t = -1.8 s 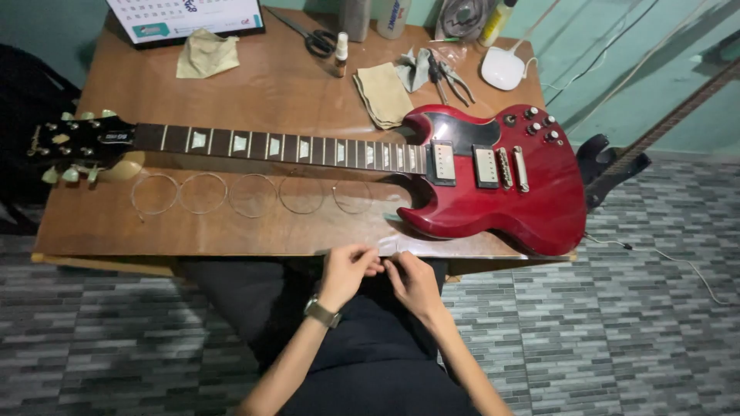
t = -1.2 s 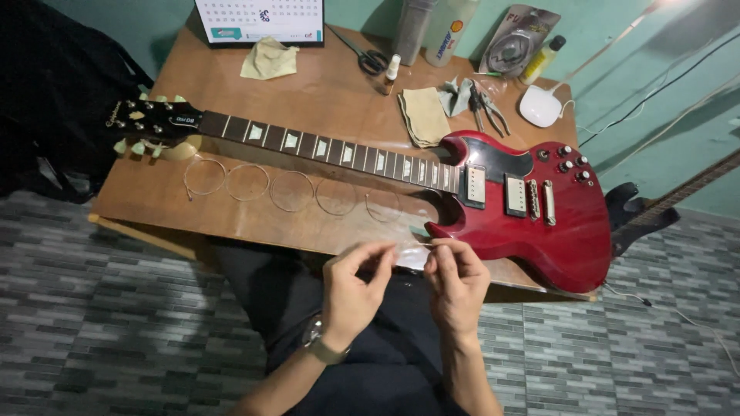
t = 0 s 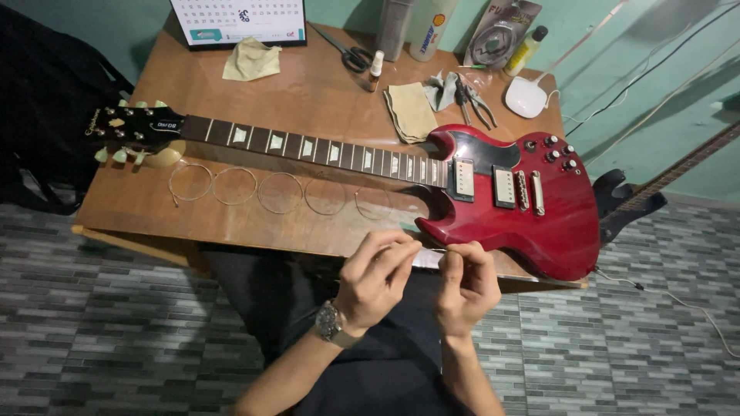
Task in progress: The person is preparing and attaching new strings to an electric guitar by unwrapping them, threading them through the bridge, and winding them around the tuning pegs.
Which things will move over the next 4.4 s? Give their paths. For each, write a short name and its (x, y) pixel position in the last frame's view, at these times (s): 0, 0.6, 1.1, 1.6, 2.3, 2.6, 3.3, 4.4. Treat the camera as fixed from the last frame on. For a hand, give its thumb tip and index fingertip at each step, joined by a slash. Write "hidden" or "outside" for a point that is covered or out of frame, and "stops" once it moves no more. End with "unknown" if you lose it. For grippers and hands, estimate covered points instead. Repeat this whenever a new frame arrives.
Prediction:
thin metal guitar string: (430, 254) (418, 256) (433, 270) (413, 275) (417, 280) (414, 280) (417, 276) (408, 276)
left hand: (414, 249)/(423, 241) (414, 251)/(414, 249) (424, 275)/(428, 272) (407, 288)/(411, 283) (400, 276)/(406, 271) (399, 267)/(402, 269) (419, 298)/(422, 261) (405, 257)/(413, 264)
right hand: (452, 249)/(449, 247) (436, 254)/(428, 254) (454, 255)/(446, 253) (429, 260)/(413, 262) (448, 268)/(442, 256) (453, 267)/(447, 253) (435, 265)/(431, 279) (425, 261)/(411, 264)

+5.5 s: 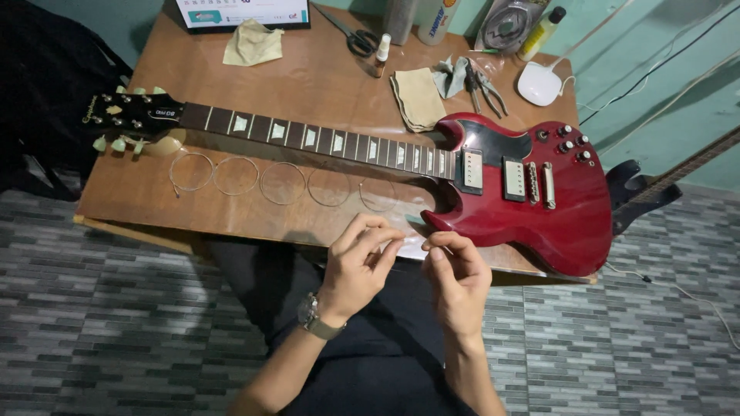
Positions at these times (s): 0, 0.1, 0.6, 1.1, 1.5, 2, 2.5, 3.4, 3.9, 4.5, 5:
thin metal guitar string: (414, 245) (416, 245) (415, 264) (414, 269) (417, 266) (416, 263) (407, 270) (400, 272) (405, 274) (412, 279) (413, 280)
left hand: (398, 239)/(403, 235) (401, 240)/(405, 238) (398, 244)/(408, 246) (407, 262)/(410, 267) (412, 271)/(416, 270) (410, 269)/(412, 270) (391, 256)/(391, 263) (384, 248)/(379, 263) (377, 256)/(380, 269) (382, 258)/(397, 274) (389, 259)/(403, 271)
right hand: (434, 249)/(432, 241) (436, 247)/(437, 238) (438, 247)/(437, 241) (436, 259)/(429, 255) (428, 258)/(427, 260) (436, 238)/(432, 239) (426, 257)/(423, 258) (426, 267)/(426, 251) (440, 261)/(438, 251) (447, 255)/(442, 245) (438, 265)/(435, 258)

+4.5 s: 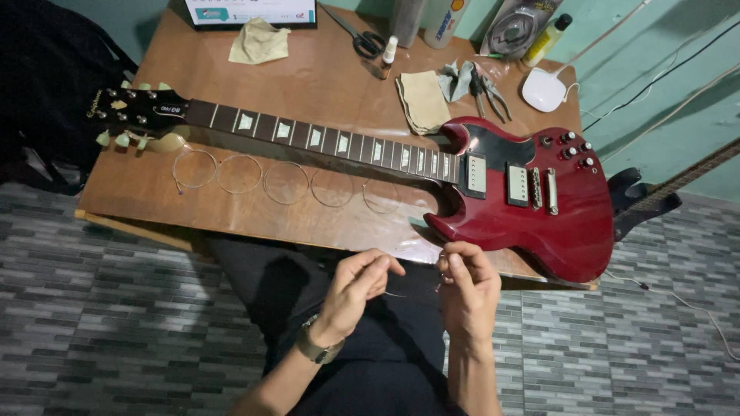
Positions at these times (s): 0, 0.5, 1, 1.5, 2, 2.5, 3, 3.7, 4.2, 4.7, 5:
thin metal guitar string: (416, 281) (417, 282) (415, 276) (407, 265) (405, 270) (420, 296) (425, 285) (410, 280) stops
left hand: (387, 259)/(401, 276) (394, 260)/(408, 272) (396, 260)/(401, 258) (392, 258)/(391, 250) (394, 263)/(393, 276) (402, 304)/(397, 320) (418, 298)/(412, 299) (394, 268)/(393, 285) (395, 273)/(395, 300) (388, 263)/(397, 273) (403, 261)/(411, 269)
right hand: (452, 258)/(447, 248) (443, 267)/(440, 260) (445, 277)/(443, 276) (449, 259)/(445, 257) (427, 264)/(417, 255) (429, 304)/(419, 306) (439, 297)/(442, 283) (424, 282)/(433, 265) (429, 267)/(418, 256) (427, 273)/(418, 282) (419, 275)/(415, 285)

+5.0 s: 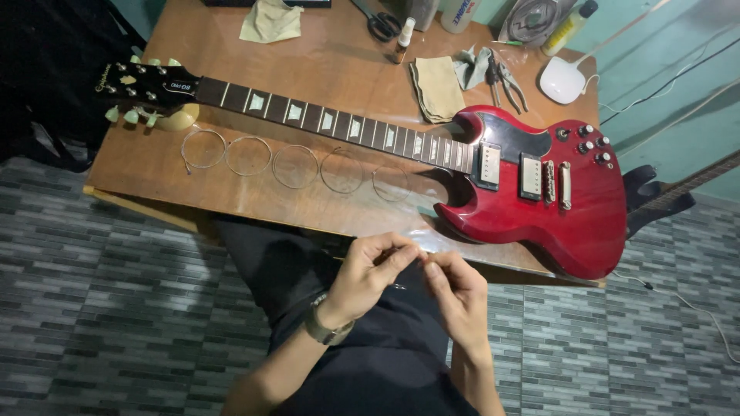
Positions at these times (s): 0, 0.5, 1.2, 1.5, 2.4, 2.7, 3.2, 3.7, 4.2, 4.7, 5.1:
thin metal guitar string: (416, 269) (419, 266) (422, 270) (424, 276) (420, 262) (419, 250) (428, 257) (421, 247) (406, 245) (431, 239) (420, 212)
left hand: (415, 251)/(423, 259) (419, 251)/(427, 256) (410, 253)/(419, 262) (405, 254)/(416, 266) (387, 227)/(393, 257) (394, 224)/(419, 245) (375, 209)/(404, 217) (405, 234)/(426, 229) (387, 220)/(395, 207) (397, 234)/(400, 209) (327, 160)/(338, 175)
right hand: (430, 266)/(425, 276) (428, 262)/(436, 252) (434, 268)/(452, 260) (434, 273)/(441, 276) (483, 241)/(461, 244) (422, 234)/(434, 200) (509, 217)/(498, 211) (447, 236)/(433, 234) (409, 263)/(405, 260) (491, 220)/(476, 214) (523, 238)/(513, 238)

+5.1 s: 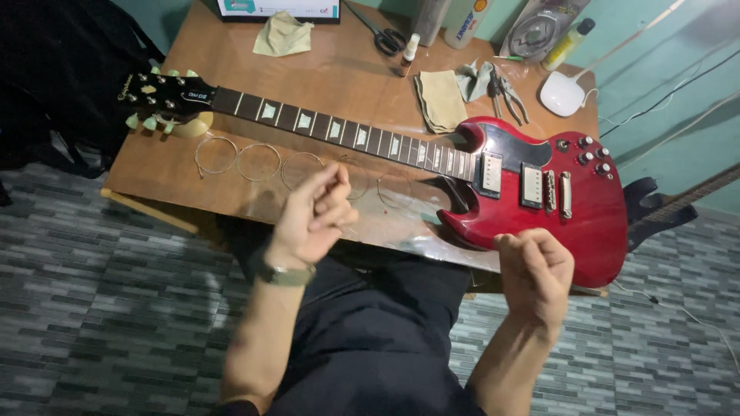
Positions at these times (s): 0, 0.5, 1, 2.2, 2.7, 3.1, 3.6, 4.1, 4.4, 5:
thin metal guitar string: (422, 214) (436, 199) (466, 190) (403, 299) (449, 292) (425, 301) (433, 301) (431, 303) (415, 301) (411, 312)
left hand: (333, 165)/(344, 178) (367, 165)/(387, 188) (310, 183)/(308, 206) (410, 330)/(417, 297) (229, 271)/(232, 276) (389, 290)/(387, 296) (422, 304)/(422, 298) (424, 296)/(416, 298) (410, 289)/(403, 295) (408, 314)/(399, 318)
right hand: (521, 240)/(512, 240) (515, 234)/(601, 181) (628, 206)/(605, 196) (394, 324)/(384, 317) (691, 326)/(682, 318) (563, 320)/(561, 303) (439, 308)/(437, 301) (442, 317)/(436, 311) (422, 319)/(417, 312) (412, 332)/(410, 285)

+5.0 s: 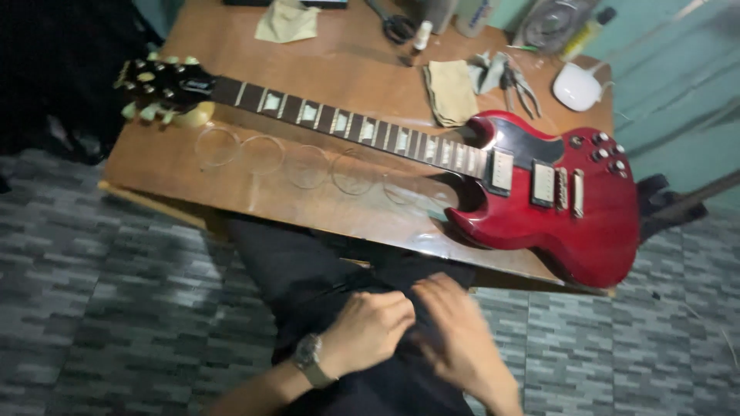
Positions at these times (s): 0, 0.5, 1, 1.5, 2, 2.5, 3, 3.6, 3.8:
thin metal guitar string: (416, 318) (414, 333) (384, 315) (380, 301) (389, 295) (408, 293) (404, 236) (365, 119) (367, 121)
left hand: (413, 320)/(404, 324) (406, 330)/(402, 336) (385, 316)/(370, 334) (381, 301)/(379, 303) (384, 293)/(374, 303) (404, 287)/(395, 297) (358, 240)/(350, 249) (203, 68)/(194, 50) (203, 46)/(203, 42)
right hand: (416, 338)/(416, 289) (422, 338)/(414, 335) (379, 324)/(377, 318) (382, 311)/(379, 304) (392, 300)/(391, 301) (409, 301)/(410, 301) (467, 237)/(463, 235) (495, 176)/(502, 176) (497, 174)/(504, 175)

